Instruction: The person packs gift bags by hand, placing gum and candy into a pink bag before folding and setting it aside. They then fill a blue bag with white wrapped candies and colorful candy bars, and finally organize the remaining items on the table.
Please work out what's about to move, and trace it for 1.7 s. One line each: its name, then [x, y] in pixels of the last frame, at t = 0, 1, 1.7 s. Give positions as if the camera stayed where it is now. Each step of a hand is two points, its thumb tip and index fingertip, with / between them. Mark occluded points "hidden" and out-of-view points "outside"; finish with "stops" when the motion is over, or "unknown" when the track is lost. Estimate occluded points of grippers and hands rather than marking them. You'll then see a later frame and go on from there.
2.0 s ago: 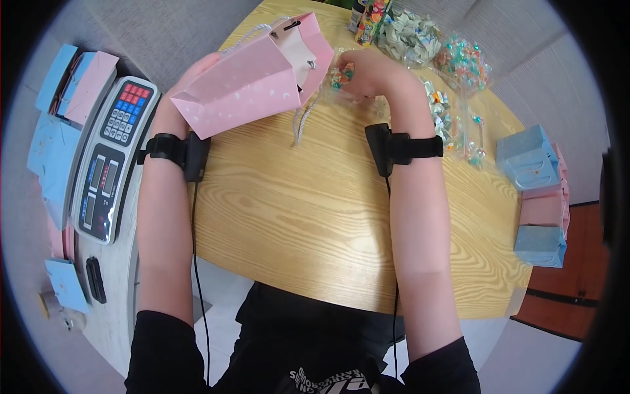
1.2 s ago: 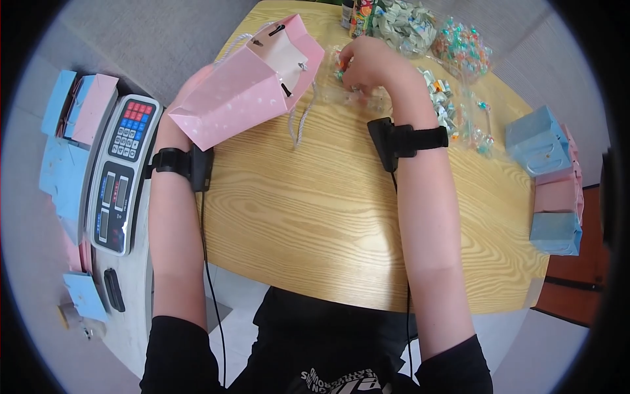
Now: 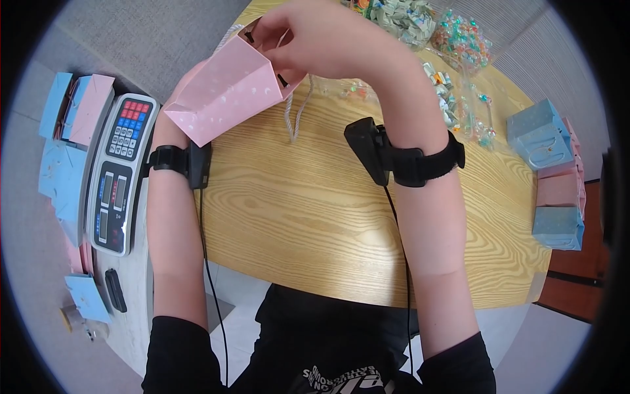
pink paper gift bag: [234, 87] [248, 82] [247, 82]
right hand: [270, 62]/[256, 56] [358, 92]/[350, 60] [363, 61]/[349, 47]

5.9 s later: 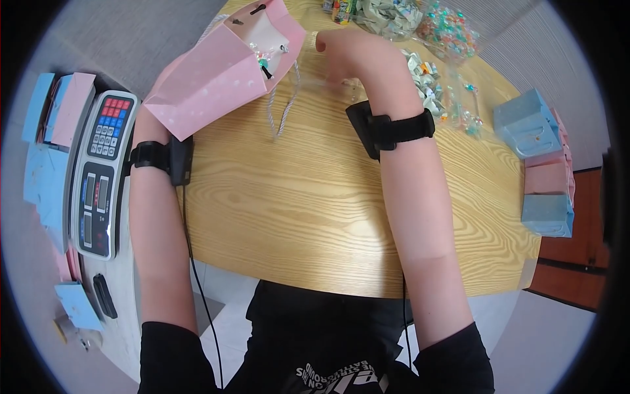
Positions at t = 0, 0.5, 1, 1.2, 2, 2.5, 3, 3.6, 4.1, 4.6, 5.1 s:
pink paper gift bag: hidden hidden hidden [232, 73] [186, 81] [203, 108] [310, 145] [320, 161] stops
handful of colorful wrapped candies: hidden [329, 60] [326, 55] [343, 22] [233, 38] hidden hidden hidden hidden hidden hidden
handful of colorful wrapped candies: [469, 120] [469, 120] [469, 120] [469, 120] [469, 120] [469, 120] [469, 120] [471, 119] [473, 124] [472, 117] [463, 102]
right hand: [339, 83]/[327, 47] [339, 67]/[330, 47] [335, 57]/[331, 48] [345, 34]/[340, 24] [227, 62]/[210, 46] [303, 69]/[324, 84] [470, 102]/[475, 90] [463, 109]/[471, 101] [462, 109]/[475, 118] [462, 115]/[472, 128] [458, 112]/[457, 76]

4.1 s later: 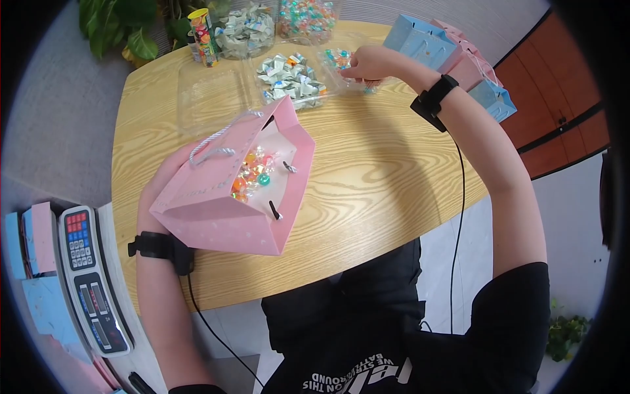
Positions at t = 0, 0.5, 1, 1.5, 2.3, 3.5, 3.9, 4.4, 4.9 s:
pink paper gift bag: [237, 184] [237, 185] [237, 184] [236, 184] [232, 175] [210, 181] [208, 185] [228, 169] [233, 176]
handful of colorful wrapped candies: [358, 79] [354, 74] [341, 67] [340, 64] [347, 56] [249, 152] hidden hidden hidden
left hand: [193, 144]/[209, 143] [194, 145]/[208, 144] [193, 147]/[209, 143] [194, 150]/[208, 143] [190, 159]/[199, 145] [196, 154]/[207, 150] [195, 155]/[210, 147] [196, 147]/[209, 139] [197, 145]/[212, 141]
right hand: [342, 74]/[359, 73] [345, 78]/[361, 83] [341, 78]/[326, 49] [340, 74]/[330, 61] [348, 61]/[342, 58] [245, 174]/[232, 172] [255, 177]/[261, 176] [341, 47]/[334, 33] [335, 69]/[321, 46]

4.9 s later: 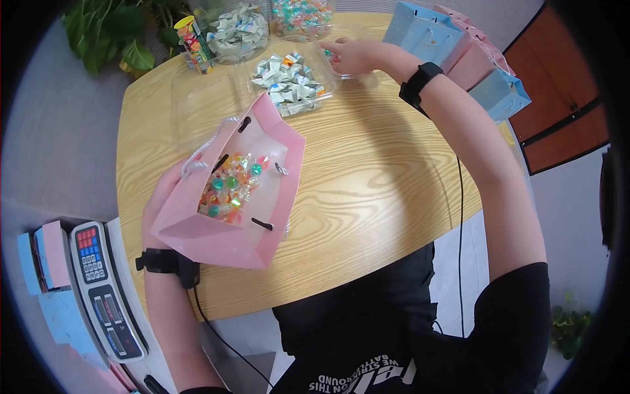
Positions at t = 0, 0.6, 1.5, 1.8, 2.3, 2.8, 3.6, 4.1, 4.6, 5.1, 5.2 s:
pink paper gift bag: [232, 189] [232, 189] [235, 191] [236, 193] [237, 192] [235, 186] [222, 179] [235, 181] stops
handful of colorful wrapped candies: [334, 57] [335, 52] [332, 54] [330, 53] [342, 47] [331, 29] hidden hidden hidden hidden hidden
left hand: [192, 162]/[208, 155] [188, 159]/[205, 157] [186, 159]/[203, 155] [189, 160]/[206, 155] [186, 158]/[204, 156] [186, 167]/[200, 160] [199, 182]/[213, 159] [188, 163]/[200, 153] [186, 157]/[204, 153] stops
right hand: [336, 66]/[320, 42] [335, 60]/[328, 39] [328, 62]/[318, 47] [330, 64]/[321, 55] [353, 50]/[341, 44] [343, 34]/[334, 28] [286, 50]/[274, 47] [356, 76]/[330, 51] [350, 67]/[332, 56] [348, 65]/[344, 62] [345, 59]/[341, 57]

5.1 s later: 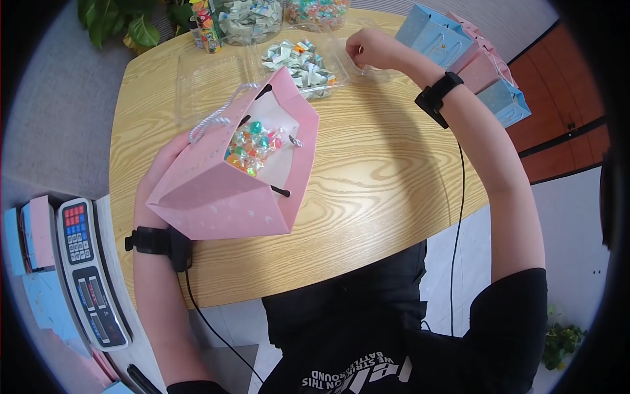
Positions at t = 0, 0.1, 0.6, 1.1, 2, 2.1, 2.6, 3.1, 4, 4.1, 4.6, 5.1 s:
pink paper gift bag: [238, 164] [239, 165] [237, 163] [210, 161] [291, 102] [315, 100] [336, 110] [329, 121] [470, 110] [478, 94] [456, 73] [448, 67]
few orange and pink wrapped candies: [358, 53] [357, 57] [342, 35] hidden hidden hidden hidden hidden hidden hidden hidden hidden
left hand: [189, 131]/[207, 131] [188, 131]/[207, 131] [188, 137]/[203, 133] [201, 148]/[213, 135] [188, 132]/[228, 129] [202, 128]/[228, 111] [307, 123]/[289, 69] [284, 109]/[272, 102] [461, 86]/[440, 75] [467, 68]/[448, 57] [445, 52]/[428, 37] [444, 51]/[429, 35]
right hand: [358, 59]/[354, 56] [356, 52]/[352, 50] [351, 28]/[347, 29] [248, 134]/[232, 132] [373, 72]/[370, 60] [388, 77]/[385, 65] [387, 101]/[375, 75] [375, 98]/[379, 96] [500, 99]/[498, 91] [502, 84]/[503, 73] [478, 62]/[483, 58] [473, 59]/[474, 51]

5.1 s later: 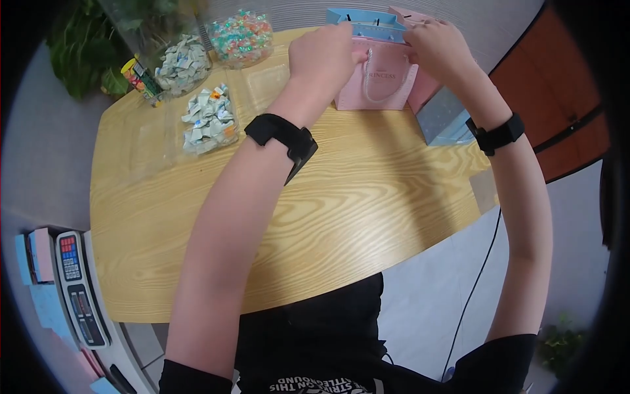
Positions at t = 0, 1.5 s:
pink paper gift bag: [377, 75] [346, 70]
left hand: [363, 56]/[343, 41] [238, 221]/[217, 213]
right hand: [416, 56]/[416, 45] [254, 214]/[253, 190]

